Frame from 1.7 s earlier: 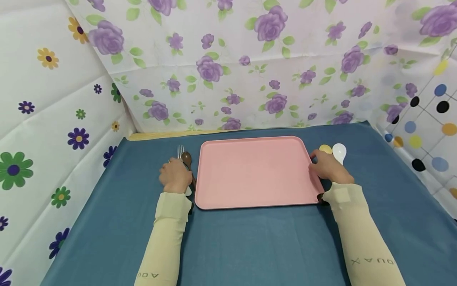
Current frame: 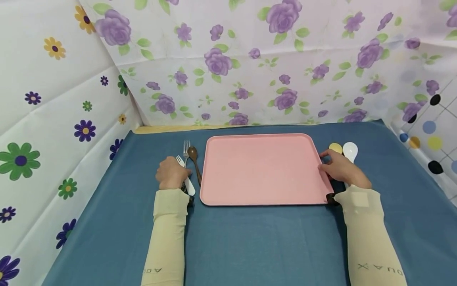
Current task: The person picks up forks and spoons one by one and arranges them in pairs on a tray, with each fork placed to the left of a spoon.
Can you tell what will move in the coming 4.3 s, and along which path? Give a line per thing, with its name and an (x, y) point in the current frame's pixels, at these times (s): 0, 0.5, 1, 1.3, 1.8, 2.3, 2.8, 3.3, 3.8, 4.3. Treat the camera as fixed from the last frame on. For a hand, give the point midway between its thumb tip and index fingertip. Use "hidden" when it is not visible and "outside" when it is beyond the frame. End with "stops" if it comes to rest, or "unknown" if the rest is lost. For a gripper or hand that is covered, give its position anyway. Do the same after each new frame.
white plastic fork: (186, 176) (185, 175) (186, 171) (188, 168) (190, 166) (195, 165) (197, 164) (199, 164) (203, 164) (206, 164)
left hand: (183, 171) (181, 171) (182, 168) (186, 166) (187, 164) (193, 164) (196, 163) (199, 162) (201, 162) (204, 162)

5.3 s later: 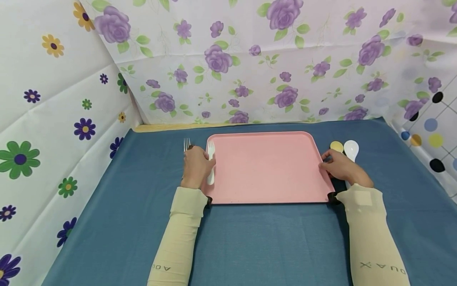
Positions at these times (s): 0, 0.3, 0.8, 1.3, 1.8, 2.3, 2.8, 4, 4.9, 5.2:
left hand: (209, 160) (210, 161) (213, 163) (215, 164) (215, 166) (213, 167) (213, 165) (211, 174) (212, 175) (213, 171)

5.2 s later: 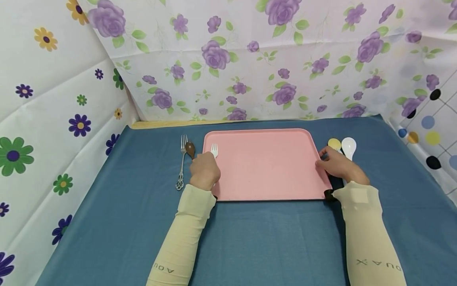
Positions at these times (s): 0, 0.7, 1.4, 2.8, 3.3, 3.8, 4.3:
left hand: (211, 169) (212, 169) (212, 168) (213, 168) (207, 161) (197, 160) (192, 162)

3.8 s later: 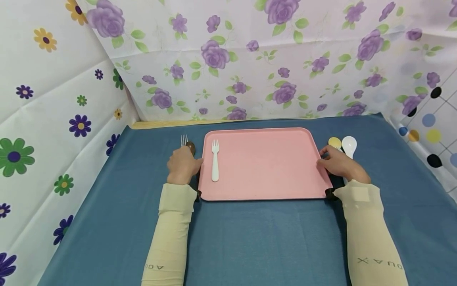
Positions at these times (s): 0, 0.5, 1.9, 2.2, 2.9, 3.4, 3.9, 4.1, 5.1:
brown wooden spoon: (194, 158) (194, 158) (196, 159) (197, 159) (202, 153) (210, 154) (214, 153) (215, 153) (225, 158)
left hand: (197, 160) (193, 162) (192, 160) (193, 162) (199, 161) (207, 161) (211, 162) (212, 162) (222, 165)

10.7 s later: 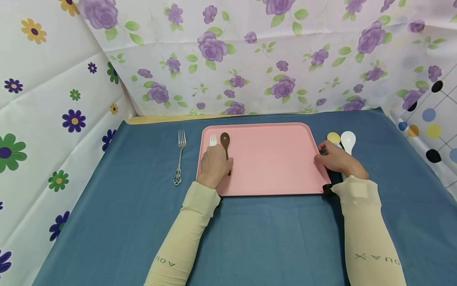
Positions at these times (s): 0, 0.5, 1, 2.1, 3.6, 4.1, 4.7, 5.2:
left hand: (226, 160) (215, 155) (202, 152) (185, 153) (176, 163) stops

